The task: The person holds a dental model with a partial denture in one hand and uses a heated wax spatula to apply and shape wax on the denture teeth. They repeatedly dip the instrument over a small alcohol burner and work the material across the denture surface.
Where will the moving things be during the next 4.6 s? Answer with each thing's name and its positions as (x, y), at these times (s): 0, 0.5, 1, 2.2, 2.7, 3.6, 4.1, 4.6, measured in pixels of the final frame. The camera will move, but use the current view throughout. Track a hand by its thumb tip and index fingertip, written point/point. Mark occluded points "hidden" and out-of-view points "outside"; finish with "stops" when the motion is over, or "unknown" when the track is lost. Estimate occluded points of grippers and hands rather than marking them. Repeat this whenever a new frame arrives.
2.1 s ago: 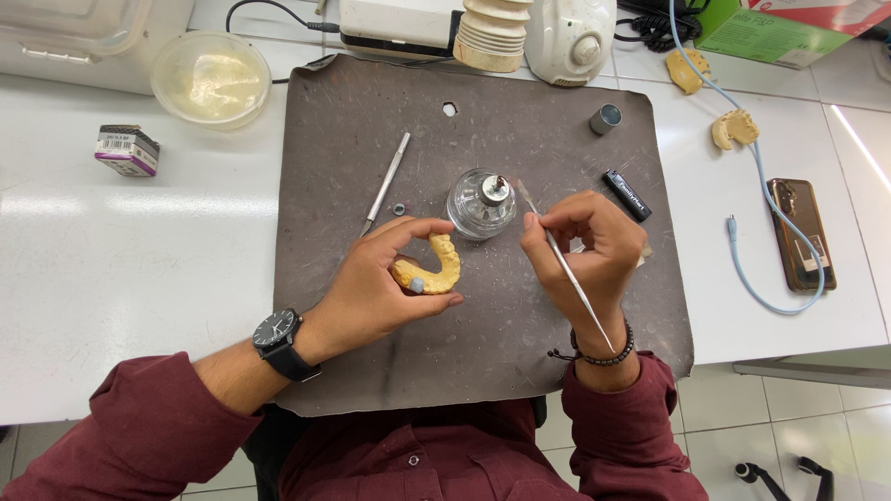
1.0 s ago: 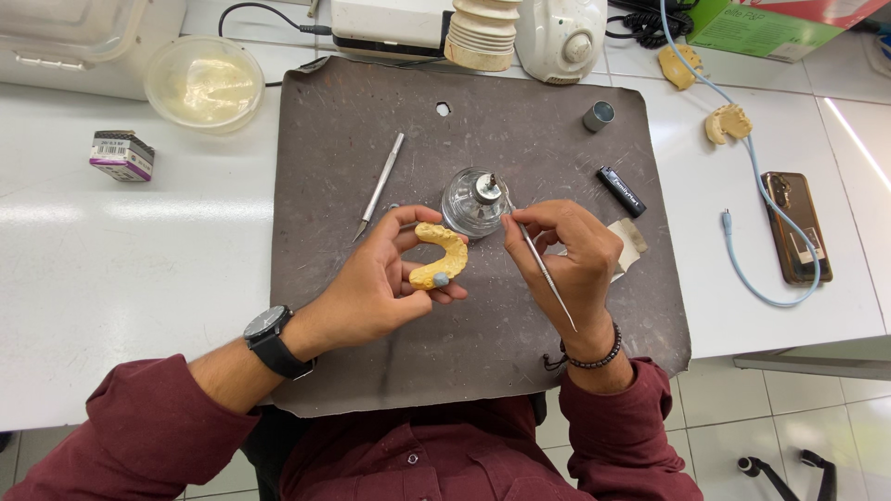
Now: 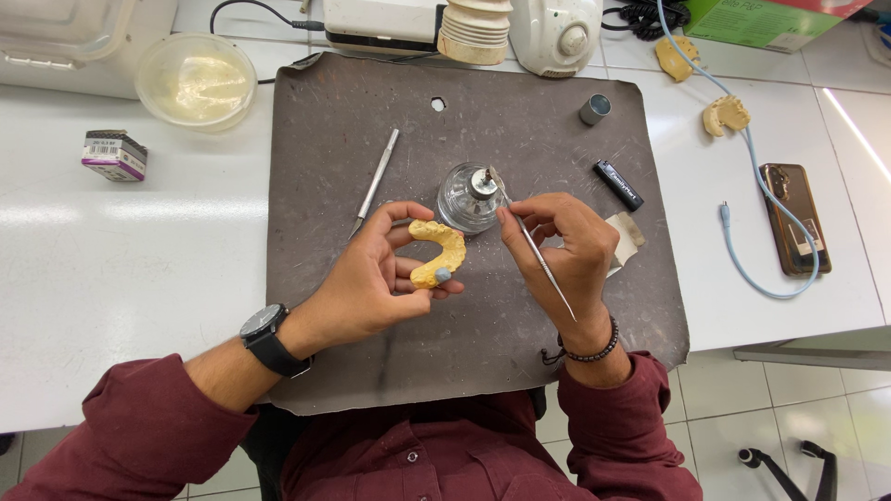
yellow dental arch model with blue wax tooth: (440, 255) (439, 253) (441, 258) (424, 251) (427, 242) (434, 251) stops
metal wax spatula: (533, 245) (669, 282) (625, 314) (556, 290) (534, 300) stops
left hand: (424, 292)/(432, 217) (431, 291)/(427, 217) (436, 303)/(445, 221) (408, 276)/(445, 233) (435, 280)/(424, 212) (438, 292)/(430, 223) stops
right hand: (499, 211)/(514, 209) (616, 253)/(629, 251) (584, 292)/(596, 287) (524, 275)/(538, 274) (495, 278)/(509, 281) (496, 277)/(518, 290) stops

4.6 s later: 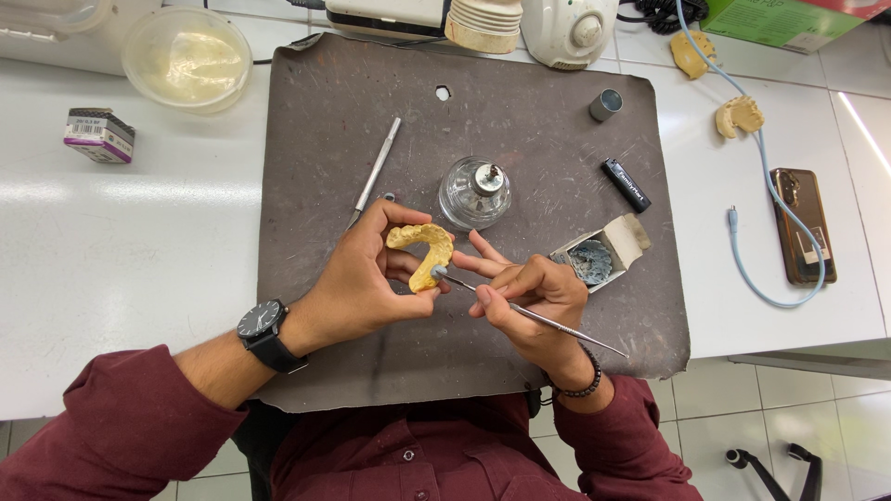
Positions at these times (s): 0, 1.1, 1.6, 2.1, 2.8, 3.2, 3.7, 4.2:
yellow dental arch model with blue wax tooth: (429, 252) (429, 255) (430, 263) (439, 276) (441, 282) (441, 281) (440, 280) (433, 271)
metal wax spatula: (532, 315) (532, 314) (557, 293) (539, 256) (523, 251) (521, 251) (523, 254) (535, 306)
left hand: (430, 295)/(425, 223) (431, 296)/(428, 226) (421, 302)/(439, 241) (418, 315)/(458, 249) (417, 320)/(462, 258) (419, 318)/(461, 257) (418, 315)/(459, 257) (416, 310)/(447, 242)
right hand: (488, 283)/(511, 298) (489, 281)/(511, 298) (516, 257)/(531, 253) (519, 238)/(524, 214) (498, 237)/(508, 211) (495, 238)/(505, 212) (499, 241)/(509, 218) (494, 298)/(510, 296)

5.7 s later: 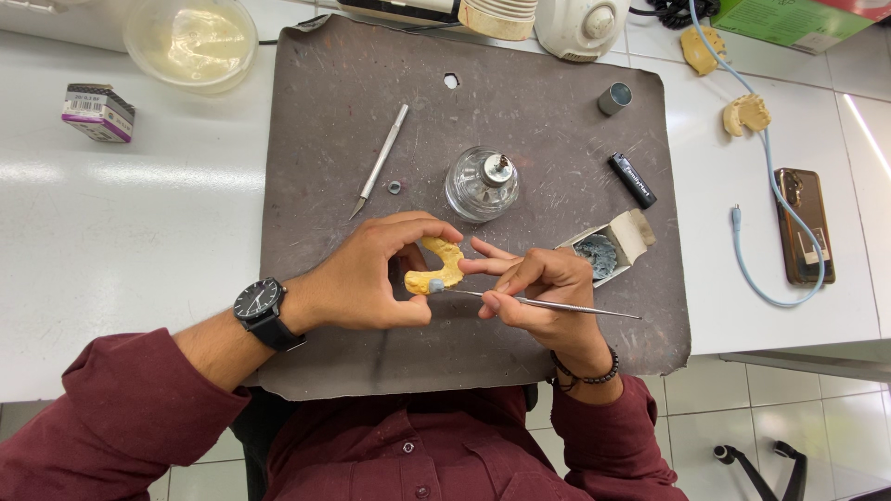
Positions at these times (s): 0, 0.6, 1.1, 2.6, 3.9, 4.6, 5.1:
yellow dental arch model with blue wax tooth: (440, 267) (441, 268) (442, 269) (442, 270) (451, 264) (438, 241) (436, 240)
metal wax spatula: (540, 302) (540, 302) (541, 302) (541, 303) (554, 288) (553, 284) (545, 297)
left hand: (421, 304)/(455, 242) (423, 306)/(457, 242) (423, 305)/(457, 243) (423, 309)/(458, 244) (436, 307)/(459, 234) (454, 291)/(437, 208) (449, 286)/(437, 214)
right hand: (494, 291)/(509, 298) (493, 289)/(508, 296) (493, 289)/(510, 296) (490, 290)/(507, 295) (515, 273)/(523, 270) (519, 269)/(525, 261) (501, 272)/(517, 279)

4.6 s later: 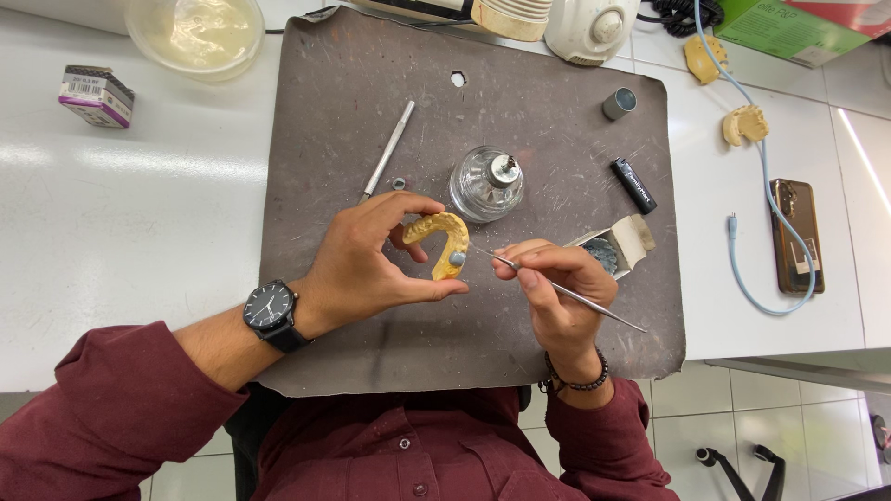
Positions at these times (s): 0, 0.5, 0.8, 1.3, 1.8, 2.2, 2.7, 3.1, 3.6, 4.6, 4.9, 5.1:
metal wax spatula: (557, 288) (548, 301) (544, 300) (543, 304) (539, 302) (536, 305) (541, 303) (537, 304) (538, 303) (545, 304) stops
left hand: (459, 293)/(444, 208) (453, 287)/(444, 215) (446, 278)/(438, 211) stops
right hand: (523, 272)/(530, 264) (505, 275)/(521, 282) (496, 277)/(514, 281) (489, 279)/(512, 286) (485, 277)/(506, 283) (483, 277)/(501, 286) (485, 276)/(507, 282) (483, 277)/(501, 286) (484, 277)/(503, 283) (492, 275)/(511, 282) stops

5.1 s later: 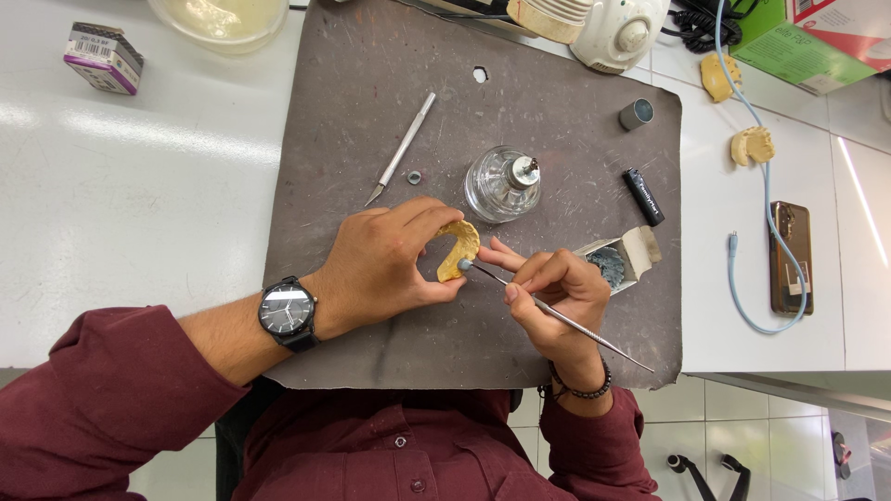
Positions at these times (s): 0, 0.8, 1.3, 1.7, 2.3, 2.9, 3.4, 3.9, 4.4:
metal wax spatula: (561, 317) (563, 318) (563, 318) (570, 318) (582, 310) (570, 310) (555, 322) (563, 263) (560, 255)
left hand: (459, 284)/(460, 219) (462, 284)/(462, 217) (460, 284)/(461, 216) (461, 283)/(462, 214) (465, 283)/(465, 207) (466, 295)/(481, 216) (466, 282)/(472, 208) stops
right hand: (508, 284)/(526, 292) (511, 284)/(527, 293) (510, 285)/(528, 293) (524, 282)/(540, 291) (551, 262)/(567, 270) (534, 274)/(554, 273) (508, 290)/(526, 292) (551, 249)/(559, 228) (545, 241)/(558, 224)

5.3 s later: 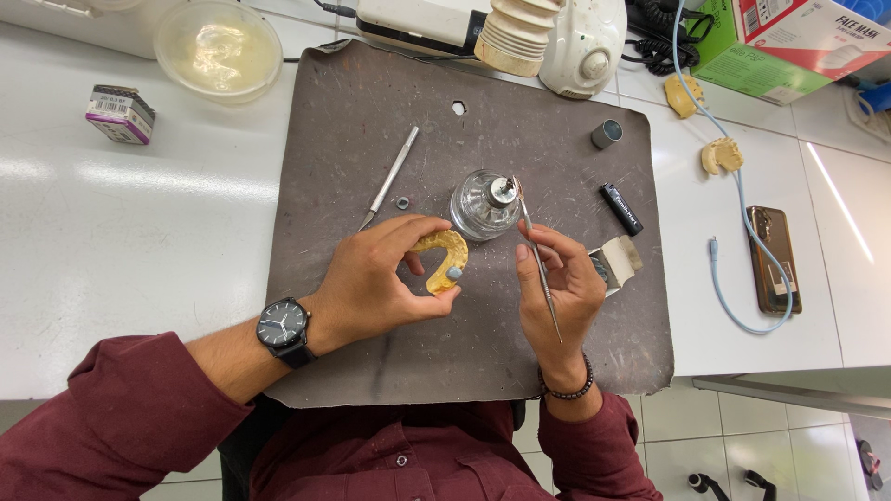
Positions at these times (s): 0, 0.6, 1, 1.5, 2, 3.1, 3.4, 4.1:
metal wax spatula: (537, 260) (532, 314) (530, 320) (530, 320) (530, 320) stops
right hand: (523, 249)/(533, 231) (495, 296)/(514, 301) (488, 303)/(508, 305) (489, 302)/(506, 304) (490, 302)/(507, 302) (495, 303)/(513, 305) (499, 313)/(517, 311) (497, 310)/(516, 310)

